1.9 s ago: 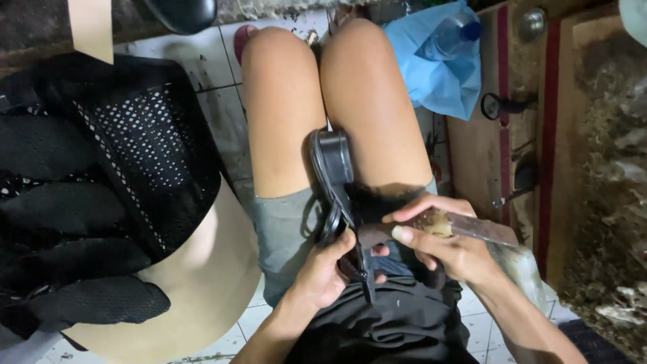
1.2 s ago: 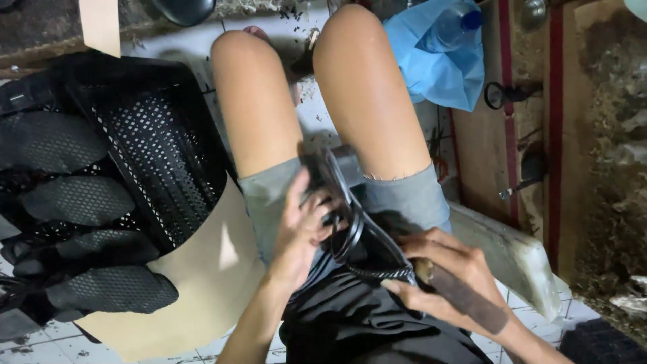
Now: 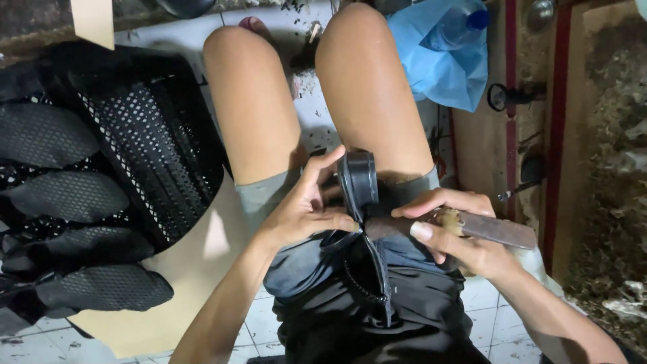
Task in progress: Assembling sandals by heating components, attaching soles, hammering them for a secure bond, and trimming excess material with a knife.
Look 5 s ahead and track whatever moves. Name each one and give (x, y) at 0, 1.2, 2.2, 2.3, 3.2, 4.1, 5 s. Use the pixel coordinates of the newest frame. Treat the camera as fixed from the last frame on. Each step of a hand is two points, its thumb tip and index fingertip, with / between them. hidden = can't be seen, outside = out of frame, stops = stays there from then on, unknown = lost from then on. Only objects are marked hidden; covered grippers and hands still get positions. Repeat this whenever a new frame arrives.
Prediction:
black strappy heeled sandal: (366, 235) (359, 226) (359, 235) (362, 248) (385, 326) (391, 310) (321, 336)
hammer with black handle: (447, 224) (458, 244) (479, 230) (515, 248) outside outside outside
left hand: (353, 229)/(343, 147) (335, 186)/(342, 152) (351, 171)/(357, 156) (356, 193)/(368, 174) (406, 356)/(387, 276) (407, 319)/(402, 270) (291, 308)/(343, 270)
right hand: (416, 229)/(401, 213) (412, 236)/(413, 220) (413, 224)/(411, 206) (443, 249)/(443, 223) outside outside outside/(448, 321)

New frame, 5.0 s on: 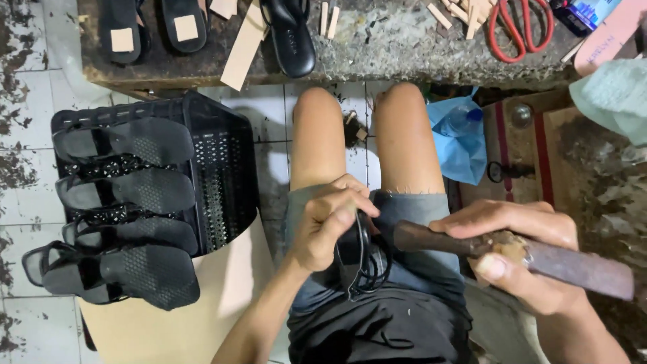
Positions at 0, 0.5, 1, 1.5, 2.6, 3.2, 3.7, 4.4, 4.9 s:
black strappy heeled sandal: (359, 251) (367, 242) (385, 249) (377, 241) (380, 226) (377, 222) (381, 224) (379, 222) (355, 253)
hammer with black handle: (505, 250) (490, 249) (507, 228) (479, 223) (454, 212) (440, 208) (461, 179) (449, 209) (436, 211)
left hand: (347, 211)/(377, 215) (352, 177)/(393, 206) (376, 197)/(408, 222) (347, 157)/(385, 182) (384, 223)/(372, 160) (383, 207)/(375, 162) (387, 210)/(378, 160) (384, 213)/(377, 158) (395, 244)/(403, 214)
right hand: (476, 256)/(448, 230) (435, 241)/(430, 230) (448, 236)/(439, 220) (431, 218)/(426, 210) (427, 209)/(422, 199) (411, 199)/(408, 194) (430, 170)/(427, 168) (418, 204)/(418, 195) (405, 225)/(398, 199)

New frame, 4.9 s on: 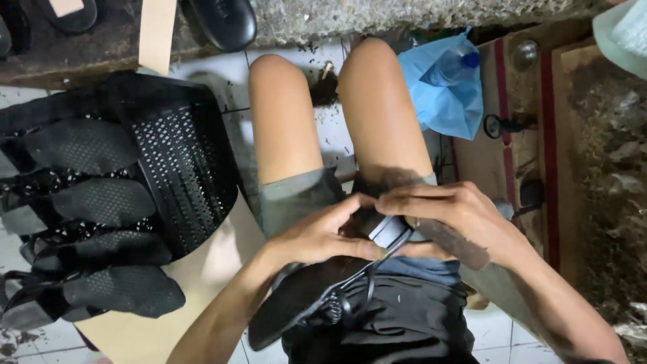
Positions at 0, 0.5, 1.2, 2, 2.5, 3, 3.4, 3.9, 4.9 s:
black strappy heeled sandal: (334, 275) (324, 204) (367, 203) (361, 199) (359, 203) (357, 204) (369, 235) (369, 260) (374, 245)
hammer with black handle: (425, 224) (419, 240) (466, 224) (435, 251) (441, 261) (444, 263) (430, 299) (432, 319) (462, 269)
left hand: (379, 256)/(388, 210) (332, 243)/(321, 188) (376, 228)/(347, 179) (368, 225)/(367, 205) (370, 243)/(366, 216) (365, 242)/(366, 217) (333, 241)/(332, 199) (361, 264)/(361, 160) (372, 260)/(357, 161)
right hand: (389, 243)/(378, 211) (376, 235)/(406, 228) (431, 223)/(426, 209) (395, 241)/(394, 233) (405, 252)/(402, 247) (402, 282)/(410, 237) (392, 329)/(395, 275) (392, 348)/(386, 301) (428, 264)/(425, 257)

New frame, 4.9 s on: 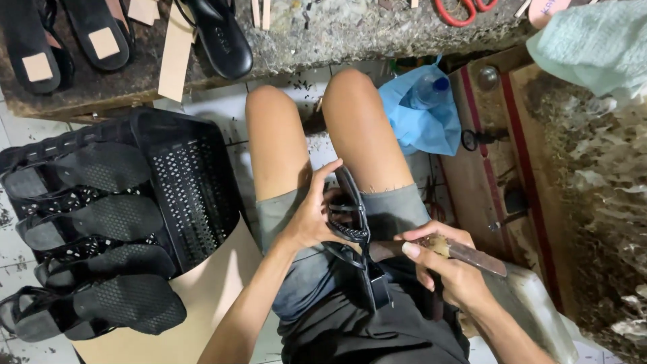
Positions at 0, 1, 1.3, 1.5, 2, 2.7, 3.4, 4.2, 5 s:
black strappy heeled sandal: (359, 235) (352, 234) (354, 233) (351, 228) (352, 228) (354, 225) (355, 222) (325, 187) (385, 200)
hammer with black handle: (437, 249) (432, 244) (430, 240) (421, 234) (408, 233) (423, 237) (428, 209) (347, 15) (353, 10)
left hand: (358, 247)/(341, 163) (355, 232)/(326, 162) (351, 233)/(333, 165) (351, 242)/(337, 167) (355, 234)/(339, 163) (355, 238)/(339, 161) (363, 209)/(339, 163) (316, 183)/(290, 115) (365, 200)/(353, 178)
right hand: (406, 246)/(405, 242) (399, 244)/(399, 239) (400, 239)/(400, 233) (387, 229)/(385, 219) (373, 230)/(372, 216) (388, 235)/(388, 222) (393, 204)/(393, 196) (339, 9)/(321, 3) (399, 199)/(407, 196)

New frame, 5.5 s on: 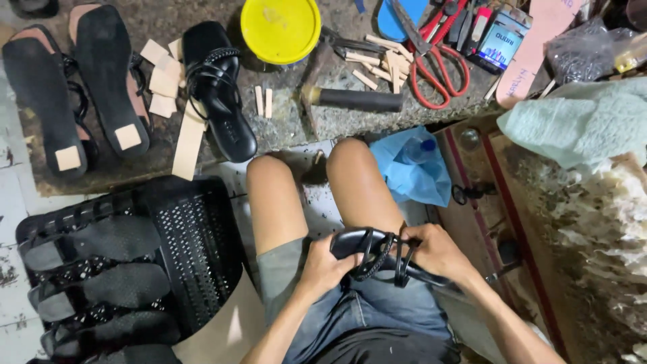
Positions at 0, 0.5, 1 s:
black strappy heeled sandal: (386, 255) (359, 232) (342, 230)
left hand: (364, 253)/(350, 247) (372, 272)/(368, 279) (366, 264)/(363, 266)
right hand: (392, 250)/(400, 250) (381, 272)/(380, 262) (358, 286)/(360, 274)

